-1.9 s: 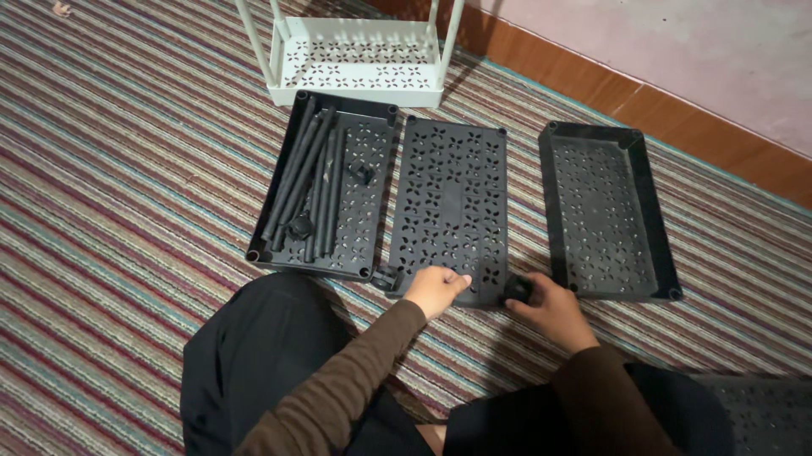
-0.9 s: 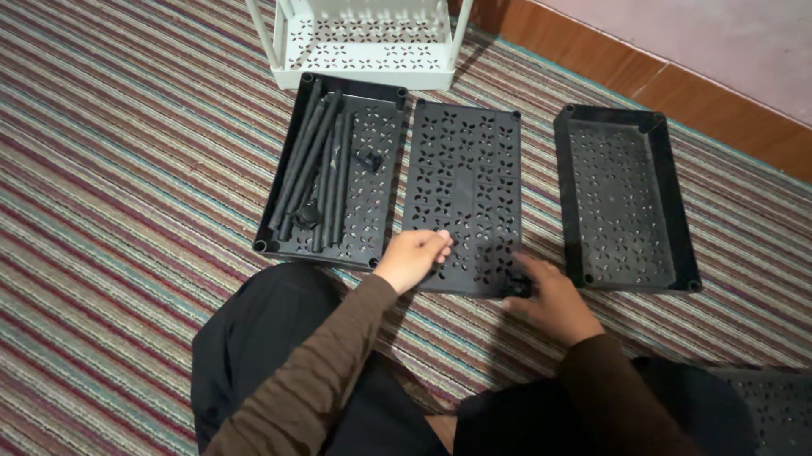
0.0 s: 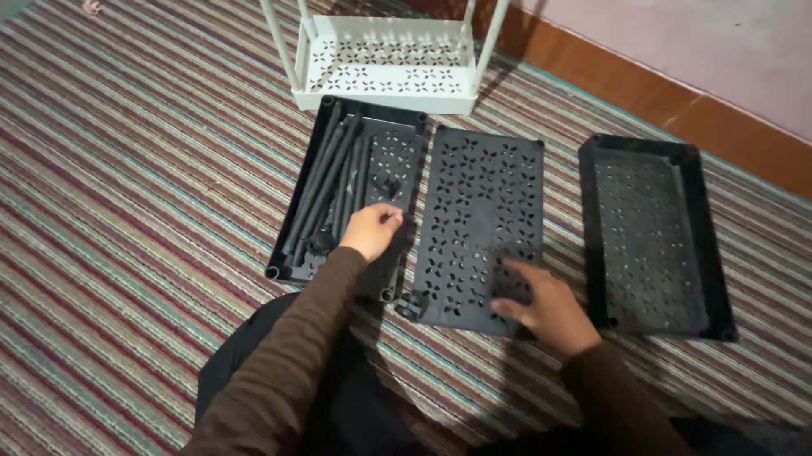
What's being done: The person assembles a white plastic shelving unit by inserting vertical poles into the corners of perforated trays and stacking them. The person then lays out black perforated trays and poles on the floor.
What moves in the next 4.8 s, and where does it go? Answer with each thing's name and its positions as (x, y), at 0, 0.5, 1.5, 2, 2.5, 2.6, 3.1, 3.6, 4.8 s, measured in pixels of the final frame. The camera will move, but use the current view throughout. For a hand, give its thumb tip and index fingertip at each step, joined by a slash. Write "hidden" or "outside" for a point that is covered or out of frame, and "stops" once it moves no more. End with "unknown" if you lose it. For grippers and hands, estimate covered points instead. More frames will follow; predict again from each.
black caster wheel: (386, 185) (390, 166) (458, 104) (442, 105) (442, 105) (445, 108) (451, 109) (445, 118) (452, 113)
left hand: (398, 219)/(397, 214) (391, 195)/(402, 161) (433, 191)/(428, 162) (435, 191)/(428, 165) (434, 191)/(427, 167) (434, 192)/(427, 167) (435, 191)/(430, 168) (435, 193)/(429, 171) (401, 181)/(396, 169)
right hand: (497, 308)/(507, 266) (427, 199)/(428, 173) (445, 112)/(455, 91) (435, 111)/(438, 89) (438, 118)/(434, 89) (439, 117)/(436, 89) (442, 117)/(443, 92) (443, 124)/(447, 102) (439, 123)/(448, 96)

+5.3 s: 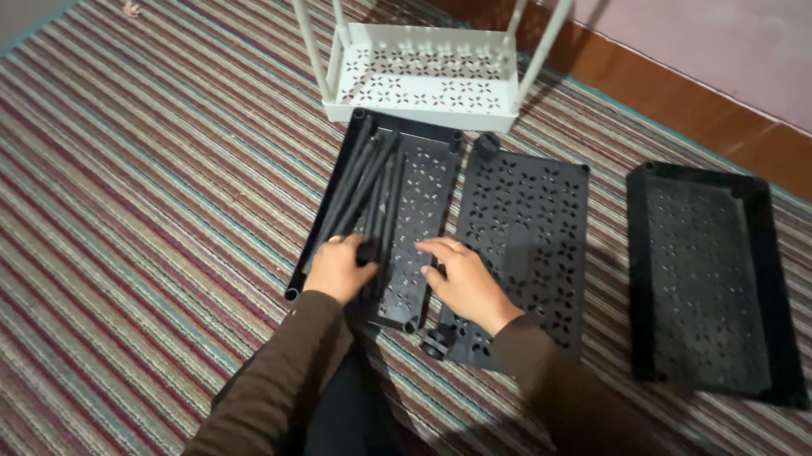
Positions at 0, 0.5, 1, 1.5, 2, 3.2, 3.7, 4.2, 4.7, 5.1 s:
black perforated base tray: (520, 257) (520, 257) (520, 256) (528, 252) (527, 248) (531, 254) (522, 266) (538, 265) (607, 178) (570, 198)
black caster wheel: hidden (581, 369) (581, 369) (581, 369) (581, 369) (581, 369) (581, 369) (603, 369) (631, 375) (633, 379)
black caster wheel: (436, 342) (436, 342) (436, 342) (436, 342) (436, 342) (436, 342) (436, 342) (448, 354) (551, 376) (624, 343)
black caster wheel: (486, 144) (486, 144) (486, 144) (486, 144) (486, 144) (486, 144) (486, 144) (481, 143) (465, 81) (426, 135)
black caster wheel: (449, 230) (574, 205) (623, 147) (609, 150) (600, 151) (604, 169) (604, 169) (611, 144) outside hidden
left hand: (376, 267)/(363, 237) (550, 230)/(534, 207) (528, 257)/(530, 217) (532, 255)/(532, 216) (529, 255)/(530, 216) (386, 254)/(378, 236) (471, 305)/(452, 288) (472, 313)/(454, 294) (502, 281)/(493, 247) (436, 320)/(453, 288)
right hand: (423, 270)/(418, 243) (554, 211)/(569, 187) (600, 151)/(616, 136) (588, 155)/(602, 140) (581, 152)/(603, 149) (534, 285)/(537, 260) (585, 314)/(576, 307) (610, 305)/(594, 303) (652, 283)/(682, 222) (602, 316)/(646, 275)

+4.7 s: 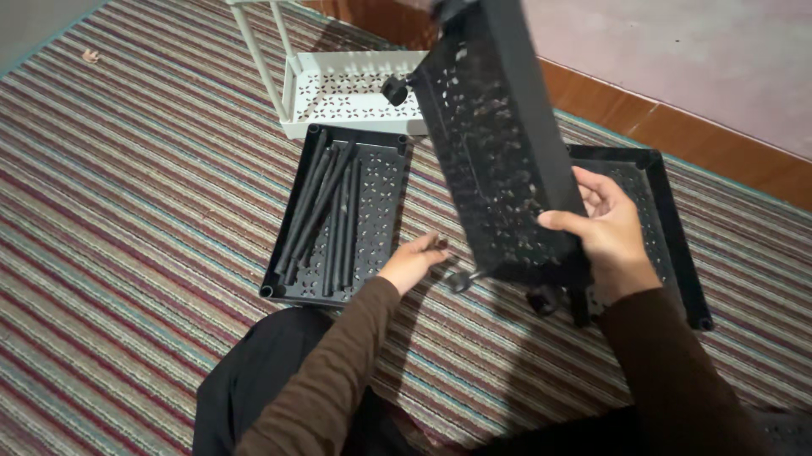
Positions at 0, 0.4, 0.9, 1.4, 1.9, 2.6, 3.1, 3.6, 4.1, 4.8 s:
black perforated base tray: (501, 146) (478, 165) (488, 231) (485, 249) (505, 263) (504, 262) (495, 219) (500, 253) (546, 223) (510, 266)
black perforated tray with poles: (339, 215) (339, 215) (322, 220) (326, 221) (329, 224) (325, 232) stops
black caster wheel: (543, 300) (548, 305) hidden hidden hidden hidden hidden (584, 374) (576, 371) (566, 368)
black caster wheel: (457, 279) (509, 251) hidden hidden hidden hidden hidden hidden hidden (409, 249)
black caster wheel: (396, 90) (369, 137) hidden hidden hidden (404, 194) stops
black caster wheel: (450, 10) hidden hidden hidden hidden hidden hidden (534, 132) (623, 134) (568, 174)
bunch of black poles: (340, 225) (340, 225) (340, 225) (340, 225) (340, 225) (340, 225) (360, 249) stops
left hand: (446, 253)/(439, 229) (397, 300)/(410, 271) (366, 303)/(366, 274) (361, 287)/(370, 262) (399, 267)/(394, 255) (400, 276)/(391, 267) (360, 213)/(370, 215) (436, 261)/(429, 225) (449, 344)/(469, 294) (414, 271)/(398, 267)
right hand: (546, 223)/(563, 175) (519, 259)/(546, 221) (520, 307)/(535, 293) (516, 332)/(530, 317) (537, 335)/(545, 327) (501, 335)/(508, 305) (565, 224)/(560, 210) (559, 238)/(538, 223) (609, 218)/(581, 227) (565, 254)/(547, 262)

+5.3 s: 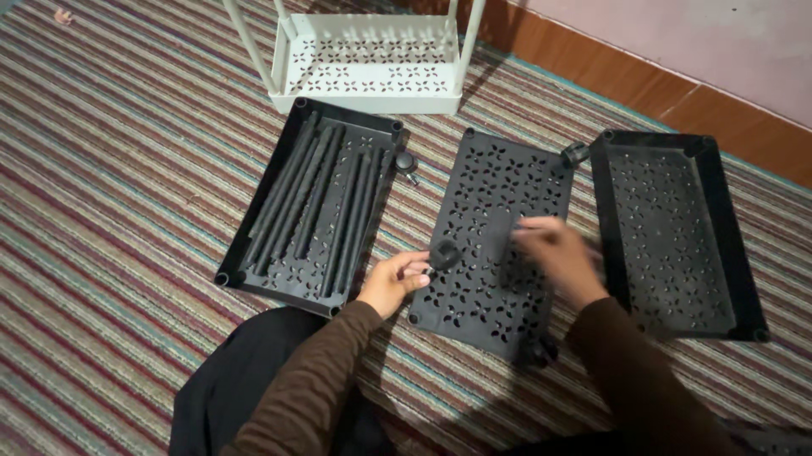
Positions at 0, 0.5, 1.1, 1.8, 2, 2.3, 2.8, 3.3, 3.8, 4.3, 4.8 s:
black perforated base tray: (497, 241) (497, 241) (497, 241) (497, 241) (497, 241) (497, 241) (497, 241) (497, 241) (497, 241) (470, 228) (462, 223)
black caster wheel: (444, 255) (429, 293) (420, 300) (420, 314) stops
black caster wheel: (405, 163) (405, 163) (405, 163) (405, 163) (405, 163) (405, 163) (405, 163) (405, 163) (405, 163) (411, 169) (428, 150)
left hand: (425, 282)/(428, 258) (413, 302)/(419, 286) (421, 289)/(422, 288) (424, 306)/(418, 310) (424, 305)/(419, 308) (395, 269)/(402, 271) (413, 274)/(421, 282) (408, 277)/(423, 298) (410, 276)/(422, 289) (449, 309)/(437, 297) (441, 243)/(431, 228)
right hand: (522, 236)/(525, 225) (439, 290)/(435, 275) (430, 292)/(421, 276) (426, 293)/(420, 296) (430, 293)/(421, 292) (436, 246)/(444, 226) (413, 268)/(435, 231) (417, 279)/(442, 240) (415, 282)/(444, 249) (416, 187)/(426, 163) (425, 172)/(441, 155)

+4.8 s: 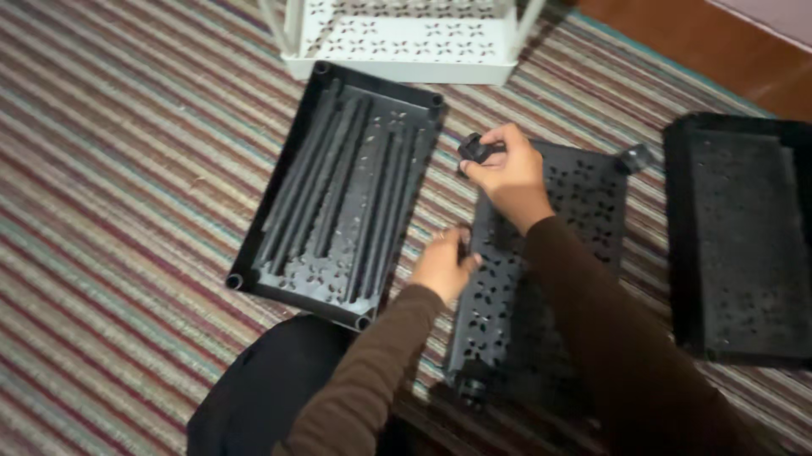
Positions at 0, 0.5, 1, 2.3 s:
black perforated base tray: (539, 279) (538, 267) (536, 259) (521, 253)
black caster wheel: (477, 149) (543, 131) (514, 114) (491, 114)
left hand: (479, 258)/(467, 237) (475, 203)/(468, 174) stops
right hand: (465, 169)/(486, 148) (518, 141)/(528, 115) (490, 134)/(503, 107) (471, 124)/(511, 130)

